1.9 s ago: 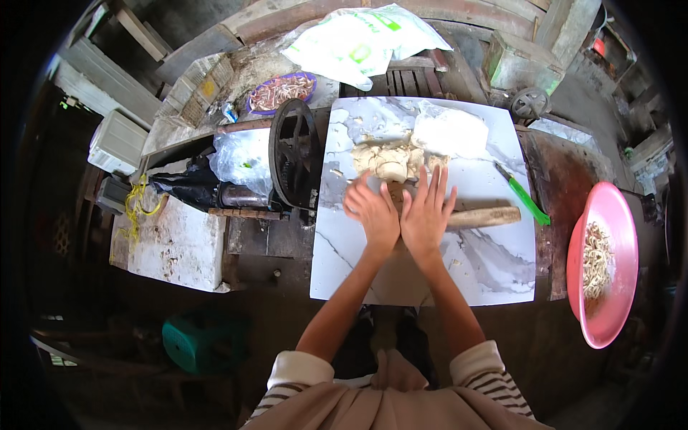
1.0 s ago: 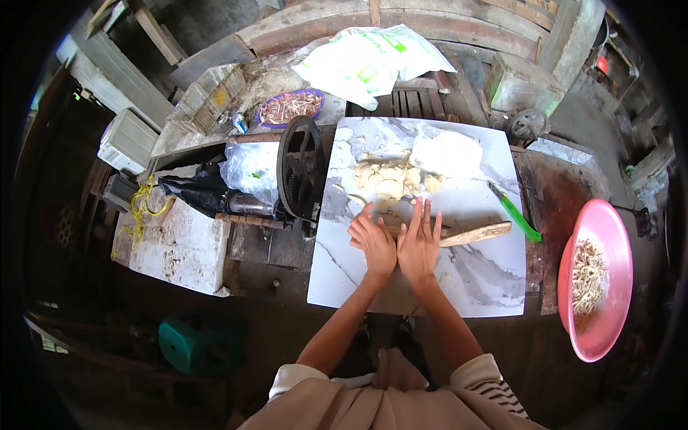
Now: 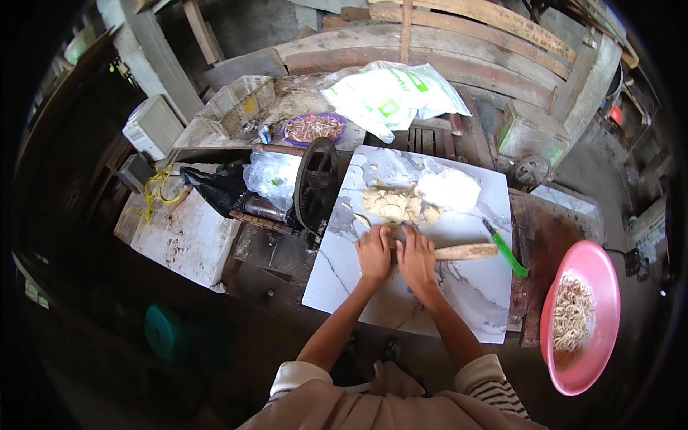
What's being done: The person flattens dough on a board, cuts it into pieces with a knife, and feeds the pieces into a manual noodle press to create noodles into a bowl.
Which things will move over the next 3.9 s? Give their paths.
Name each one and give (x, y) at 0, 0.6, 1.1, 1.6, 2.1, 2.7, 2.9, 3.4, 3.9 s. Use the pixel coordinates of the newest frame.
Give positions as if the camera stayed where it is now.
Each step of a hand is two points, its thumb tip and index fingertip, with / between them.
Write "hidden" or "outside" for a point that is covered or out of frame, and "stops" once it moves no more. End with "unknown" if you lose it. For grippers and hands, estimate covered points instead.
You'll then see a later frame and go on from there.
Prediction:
wooden rolling pin: (437, 253) (418, 264) (413, 252) (415, 251) (415, 260) (419, 265) (419, 264) (413, 287) (452, 280)
flattened dough disc: (398, 236) (381, 259) (380, 270) (379, 268) (378, 267) (379, 265) (377, 268) (386, 259) (386, 263)
left hand: (382, 232)/(383, 231) (361, 258)/(364, 259) (350, 218)/(342, 216) (348, 227)/(342, 220) (355, 239)/(350, 231) (363, 243)/(364, 229) (368, 227)/(369, 214) (366, 275)/(368, 266) (385, 283)/(381, 252)
right hand: (400, 243)/(410, 227) (389, 255)/(396, 258) (389, 229)/(392, 223) (386, 233)/(393, 206) (389, 252)/(395, 225) (388, 249)/(397, 228) (386, 237)/(398, 217) (394, 293)/(401, 273) (427, 275)/(443, 258)

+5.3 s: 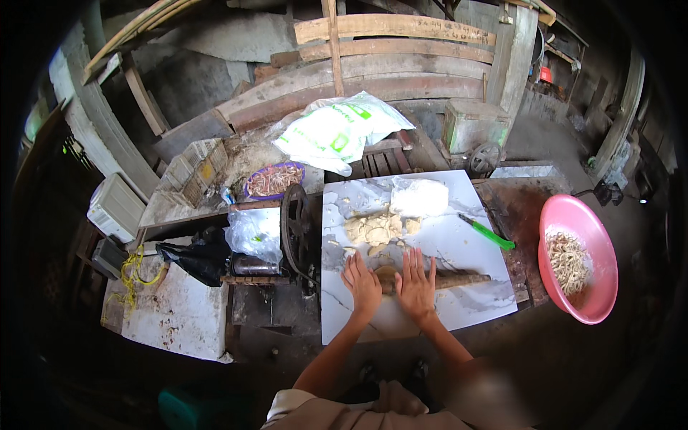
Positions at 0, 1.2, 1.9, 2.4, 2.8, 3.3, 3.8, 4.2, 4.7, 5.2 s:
wooden rolling pin: (429, 282) (424, 274) (425, 276) (422, 263) (428, 279) (417, 283) (409, 271) (414, 276) (417, 280) (412, 272)
flattened dough disc: (387, 276) (386, 288) (385, 291) (386, 288) (388, 282) (384, 281) (376, 286) (378, 284) (381, 283) (374, 284)
left hand: (371, 271)/(356, 253) (365, 252)/(343, 238) (368, 257)/(344, 243) (366, 235)/(340, 224) (377, 273)/(370, 258) (367, 299)/(365, 293) (344, 276)/(332, 267) (357, 300)/(335, 285) (362, 309)/(338, 290) (354, 282)/(326, 266)
right hand: (398, 275)/(409, 253) (397, 254)/(410, 229) (396, 261)/(408, 236) (391, 235)/(408, 212) (393, 285)/(405, 258) (402, 300)/(393, 285) (374, 260)/(374, 238) (389, 285)/(385, 260) (390, 296)/(388, 270) (378, 274)/(377, 249)

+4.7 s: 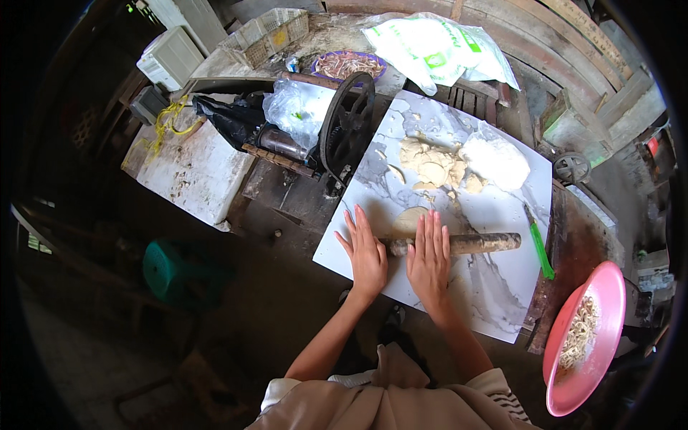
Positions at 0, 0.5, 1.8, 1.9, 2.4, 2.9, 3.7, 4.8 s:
wooden rolling pin: (447, 245) (447, 232) (451, 244) (450, 254) (454, 253) (462, 231) (459, 236) (461, 227)
left hand: (374, 241)/(359, 208) (381, 208)/(359, 175) (398, 217)/(387, 189) (391, 239)/(384, 211) (395, 234)/(392, 221) (402, 165)/(391, 153) (391, 208)/(383, 187) (402, 178)/(394, 167)
right hand: (411, 245)/(424, 215) (411, 214)/(425, 186) (406, 232)/(425, 205) (398, 253)/(413, 226) (421, 256)/(428, 236) (433, 182)/(456, 157) (423, 221)/(439, 187) (425, 189)/(446, 164)

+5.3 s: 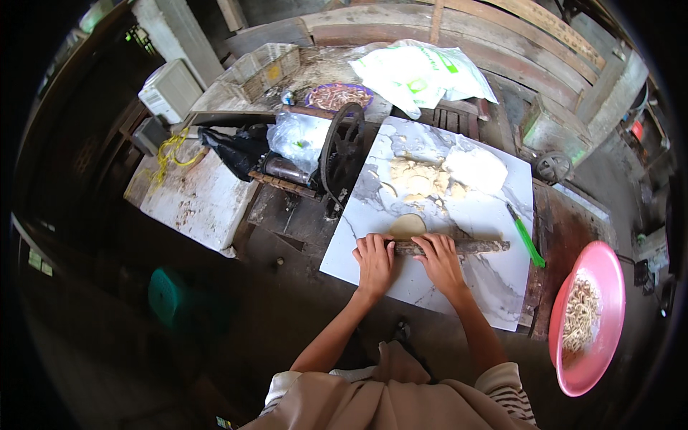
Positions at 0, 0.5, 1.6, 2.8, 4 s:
wooden rolling pin: (443, 247) (435, 241) (434, 240) (436, 233) (448, 244)
flattened dough disc: (407, 229) (397, 241) (392, 233) (398, 235) (403, 241)
left hand: (389, 244)/(386, 238) (375, 223)/(368, 209) (375, 221)/(363, 201) (392, 194)/(389, 182) (414, 190)/(408, 173)
right hand: (416, 257)/(416, 235) (401, 223)/(409, 203) (399, 226)/(405, 198) (405, 219)/(412, 198) (427, 205)/(450, 191)

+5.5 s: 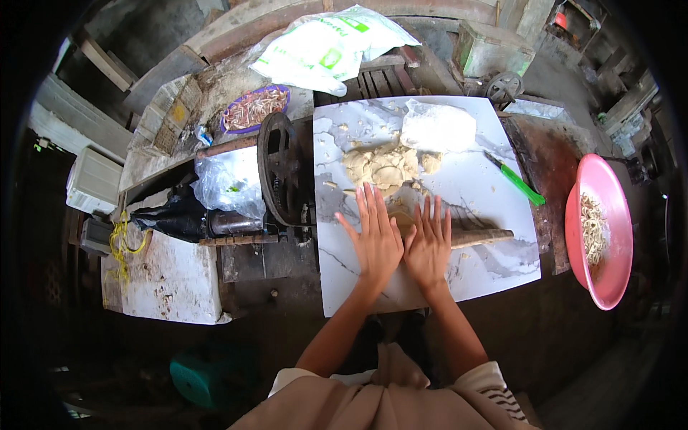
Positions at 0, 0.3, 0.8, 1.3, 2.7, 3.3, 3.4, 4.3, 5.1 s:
wooden rolling pin: (449, 239) (446, 216) (447, 212) (447, 242) (444, 244) (449, 229) (446, 233) (496, 189) (503, 203)
green-handled knife: (515, 180) (515, 180) (515, 180) (515, 180) (515, 180) (515, 180) (515, 180) (503, 176) (439, 210)
left hand: (391, 219)/(373, 190) (384, 166)/(363, 142) (387, 175)/(365, 149) (395, 238)/(380, 211) (371, 237)/(364, 215) (395, 224)/(393, 218) (392, 229)/(388, 224) (491, 183)/(487, 169) (395, 203)/(392, 193)
right hand: (414, 226)/(422, 202) (412, 174)/(425, 152) (408, 180)/(425, 158) (402, 240)/(416, 212) (403, 237)/(418, 209) (410, 215)/(423, 187) (426, 238)/(435, 209) (496, 182)/(500, 170) (440, 215)/(434, 202)

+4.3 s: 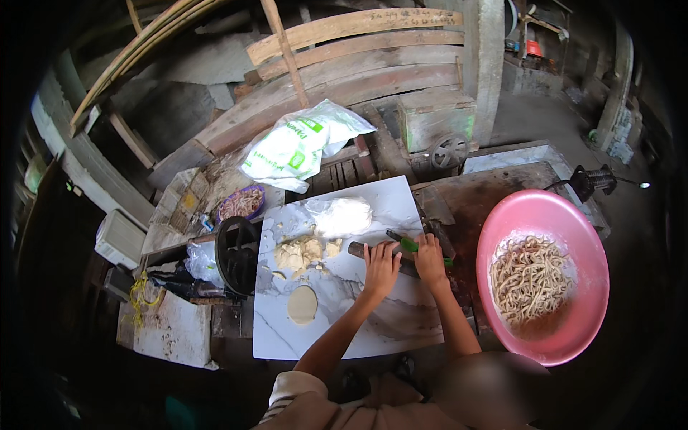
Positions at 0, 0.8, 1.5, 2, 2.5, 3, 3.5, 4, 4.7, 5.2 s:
wooden rolling pin: (393, 261) (404, 272) stops
green-handled knife: (414, 246) (319, 284) (332, 286) (331, 285) (362, 280) (352, 279) (348, 283) (348, 283) (346, 296) (336, 292)
small dough trimming: hidden hidden hidden hidden (308, 288) (305, 284) (295, 260) hidden hidden hidden
left hand: (400, 255)/(396, 243) (299, 280)/(299, 273) (302, 319)/(297, 299) (301, 317)/(297, 299) (301, 316)/(295, 299) (311, 290)/(305, 284) (299, 263)/(293, 256) (315, 286)/(302, 260) (316, 302)/(312, 280) (315, 304)/(309, 280)
right hand: (414, 253)/(417, 240) (332, 288)/(329, 279) (323, 292)/(323, 288) (325, 291)/(324, 289) (352, 287)/(352, 285) (343, 279)/(349, 268) (318, 279)/(307, 259) (319, 279)/(308, 258) (352, 293)/(348, 281) (341, 292)/(347, 277)

